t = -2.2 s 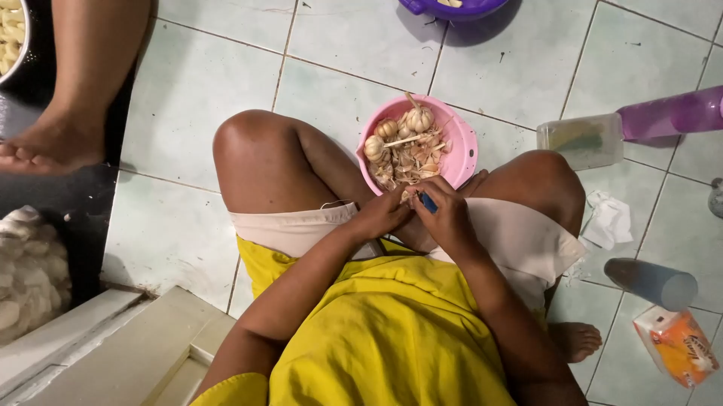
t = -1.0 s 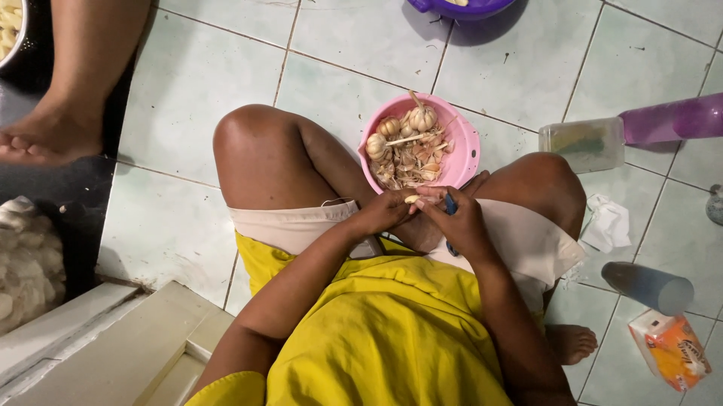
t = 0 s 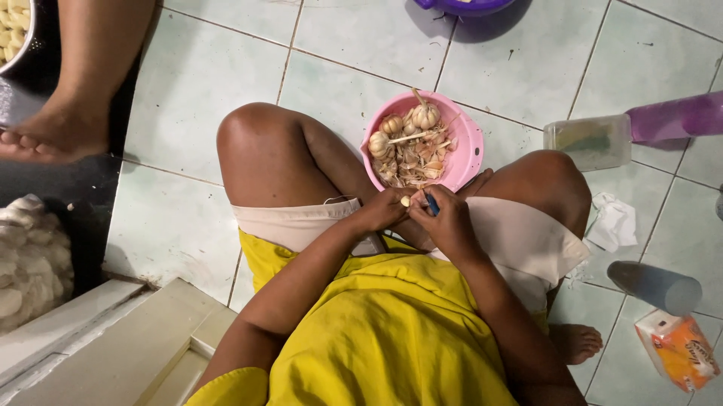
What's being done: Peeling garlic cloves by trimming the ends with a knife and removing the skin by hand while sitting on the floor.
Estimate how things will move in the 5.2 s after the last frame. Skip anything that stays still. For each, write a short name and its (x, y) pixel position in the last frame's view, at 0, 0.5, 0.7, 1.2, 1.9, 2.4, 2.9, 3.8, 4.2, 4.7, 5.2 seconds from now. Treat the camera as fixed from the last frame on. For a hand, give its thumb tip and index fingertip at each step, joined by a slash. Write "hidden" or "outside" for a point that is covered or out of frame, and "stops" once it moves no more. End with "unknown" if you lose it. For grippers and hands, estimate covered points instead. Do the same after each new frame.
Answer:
blue-handled knife: (433, 206) (476, 196) (454, 187) (464, 170) (464, 173) (432, 201) (480, 114) (452, 187) (438, 196) (433, 202) (451, 200)
garlic bulb with stem: (434, 169) (434, 169) (434, 169) (434, 169) (434, 169) (434, 169) (434, 169) (432, 177) (416, 191) (412, 199) (411, 200)
left hand: (417, 200)/(426, 205) (417, 200)/(415, 212) (414, 197)/(414, 211) (416, 200)/(417, 211) (418, 199)/(419, 209) (418, 200)/(421, 205) (417, 202)/(422, 207) (417, 204)/(420, 203) (413, 199)/(407, 196) (415, 208)/(419, 192) (418, 212)/(424, 194)
right hand: (414, 205)/(417, 202) (453, 187)/(451, 182) (430, 187)/(442, 154) (456, 165)/(445, 141) (451, 166)/(448, 147) (407, 204)/(412, 193) (464, 112)/(463, 95) (433, 190)/(436, 176) (424, 195)/(427, 181) (421, 209)/(422, 191) (434, 197)/(433, 185)

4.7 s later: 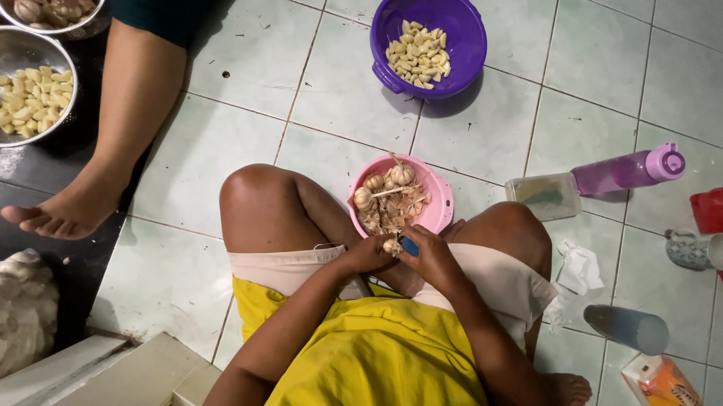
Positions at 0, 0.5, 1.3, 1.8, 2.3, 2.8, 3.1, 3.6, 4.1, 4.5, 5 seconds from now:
blue-handled knife: (410, 247) (426, 245) (425, 250) (427, 250) (423, 257) (418, 251) (429, 243) (417, 242) (414, 237) (435, 225) (415, 246)
garlic bulb with stem: (392, 246) (392, 246) (390, 249) (390, 248) (388, 253) (386, 249) (394, 236) (390, 239) (391, 240) (403, 216) (403, 216)
right hand: (400, 253)/(400, 237) (411, 243)/(410, 232) (403, 248)/(394, 237) (397, 241)/(392, 235) (395, 248)/(392, 242) (399, 239)/(392, 231) (404, 228)/(404, 219) (399, 251)/(400, 234) (399, 242)/(397, 229) (423, 220)/(421, 214) (389, 241)/(390, 232)

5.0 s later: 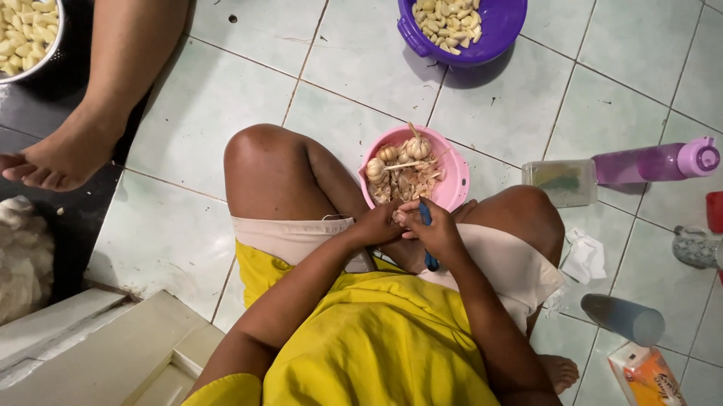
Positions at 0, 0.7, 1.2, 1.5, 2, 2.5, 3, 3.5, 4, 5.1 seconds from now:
blue-handled knife: (427, 224) (419, 219) (442, 221) (409, 230) (414, 236) (415, 235) (416, 233) (418, 236) (420, 239) (424, 240)
garlic clove: (399, 218) (394, 219) (398, 218) (398, 220) (401, 221) (401, 222) (401, 223) (402, 224) (400, 233) (399, 241)
left hand: (408, 225)/(407, 211) (407, 223)/(407, 215) (403, 225)/(406, 214) (402, 226)/(404, 226) (404, 226)/(405, 227) (402, 226)/(399, 229) (402, 227)/(401, 232) (401, 231)/(401, 235) (401, 239)/(398, 238) (407, 250)/(403, 245)
right hand: (400, 217)/(402, 207) (394, 220)/(396, 208) (427, 213)/(422, 202) (402, 229)/(396, 206) (403, 234)/(403, 212) (403, 231)/(401, 211) (404, 228)/(403, 216) (416, 227)/(407, 220) (410, 239)/(403, 223) (409, 244)/(399, 233)

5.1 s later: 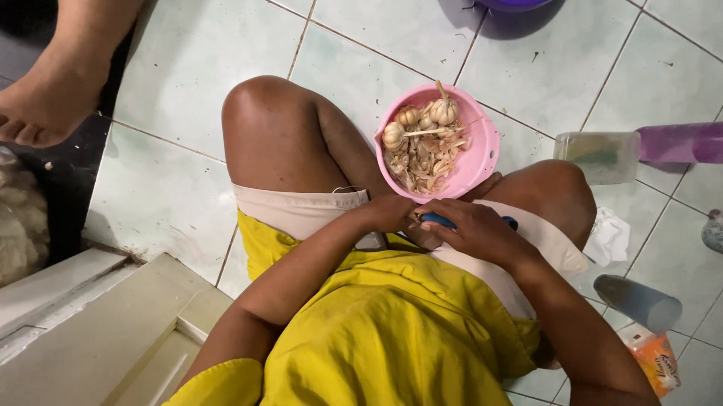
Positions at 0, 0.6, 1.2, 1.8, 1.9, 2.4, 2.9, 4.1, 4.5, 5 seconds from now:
blue-handled knife: (445, 222) (447, 223) (437, 226) (461, 213) (443, 220) (442, 224) (445, 214) (446, 213) (451, 214) (439, 215)
garlic clove: (415, 215) (414, 218) (414, 223) (428, 203) (417, 203) (414, 205) (416, 209) (416, 204) (418, 204) (416, 198)
left hand: (422, 225)/(418, 219) (418, 228)/(412, 223) (416, 233)/(411, 226) (418, 212)/(418, 222) (415, 213)/(408, 212) (414, 214)/(408, 211) (416, 218)/(407, 213) (422, 210)/(420, 214) (422, 210)/(422, 217) (425, 202)/(430, 201)
right hand: (428, 226)/(418, 212) (427, 226)/(419, 214) (427, 231)/(421, 220) (436, 207)/(440, 201) (420, 216)/(422, 209) (422, 216)/(421, 209) (426, 209)/(423, 201) (423, 202)/(424, 202) (423, 204)/(427, 198) (417, 203)/(422, 203)

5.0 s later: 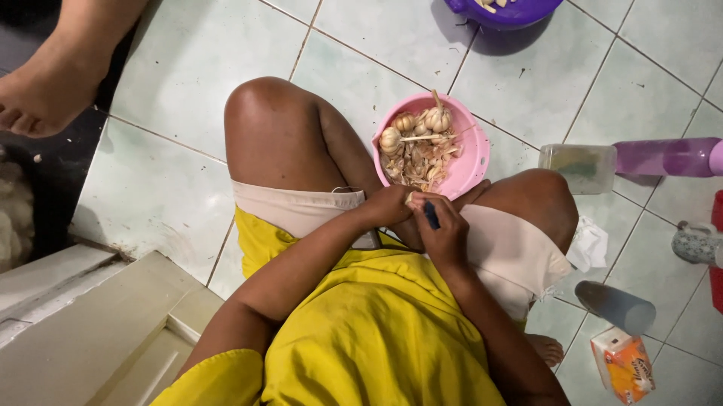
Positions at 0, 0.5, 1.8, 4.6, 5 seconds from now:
blue-handled knife: (432, 215) (457, 183) (467, 205) hidden (404, 176)
pink plastic bowl: (430, 148) (430, 148) (430, 148) (430, 148) (436, 124)
left hand: (417, 205)/(421, 204) (419, 207)/(422, 216) (415, 214)/(417, 214) (414, 207)/(420, 217) (408, 224)/(409, 228)
right hand: (411, 203)/(416, 203) (439, 182)/(456, 160) (457, 178)/(452, 166) unknown

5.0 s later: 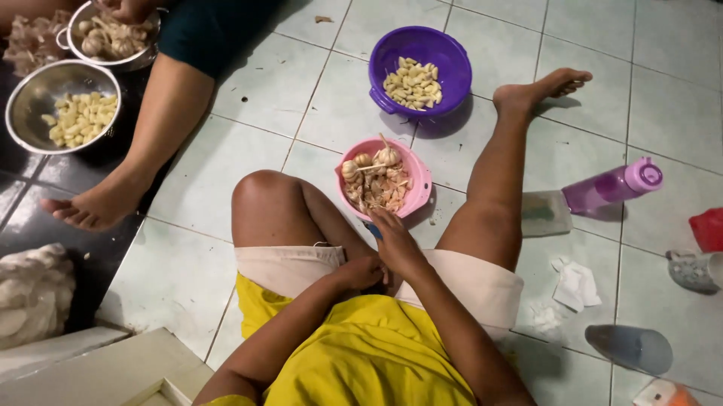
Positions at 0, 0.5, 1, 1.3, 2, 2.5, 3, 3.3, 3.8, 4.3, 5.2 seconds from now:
blue-handled knife: (374, 230) (381, 252) (408, 222) (403, 225) (410, 226) (422, 241) (423, 241) (425, 249) (418, 256) (404, 244) (405, 245)
pink plastic bowl: (383, 179) (388, 207) stops
garlic bulb with stem: hidden hidden (408, 204) (408, 204) (401, 208) (409, 223) (404, 225) (403, 236) (396, 245) stops
left hand: (386, 274)/(390, 279) (388, 277)/(389, 277) (389, 276)/(392, 278) (395, 279)/(396, 279) (389, 278)/(394, 278) (385, 277)/(389, 278) (386, 272)/(392, 275) (384, 264)/(392, 268) (383, 250)/(389, 245) stops
right hand: (375, 239)/(367, 216) (383, 255)/(371, 236) (410, 229)/(409, 221) (402, 231)/(402, 225) (392, 234)/(396, 217) (410, 223)/(407, 217) (409, 228)/(406, 218) (410, 230)/(403, 236) (398, 234)/(391, 234) (380, 246)/(384, 234) (388, 252)/(393, 240)

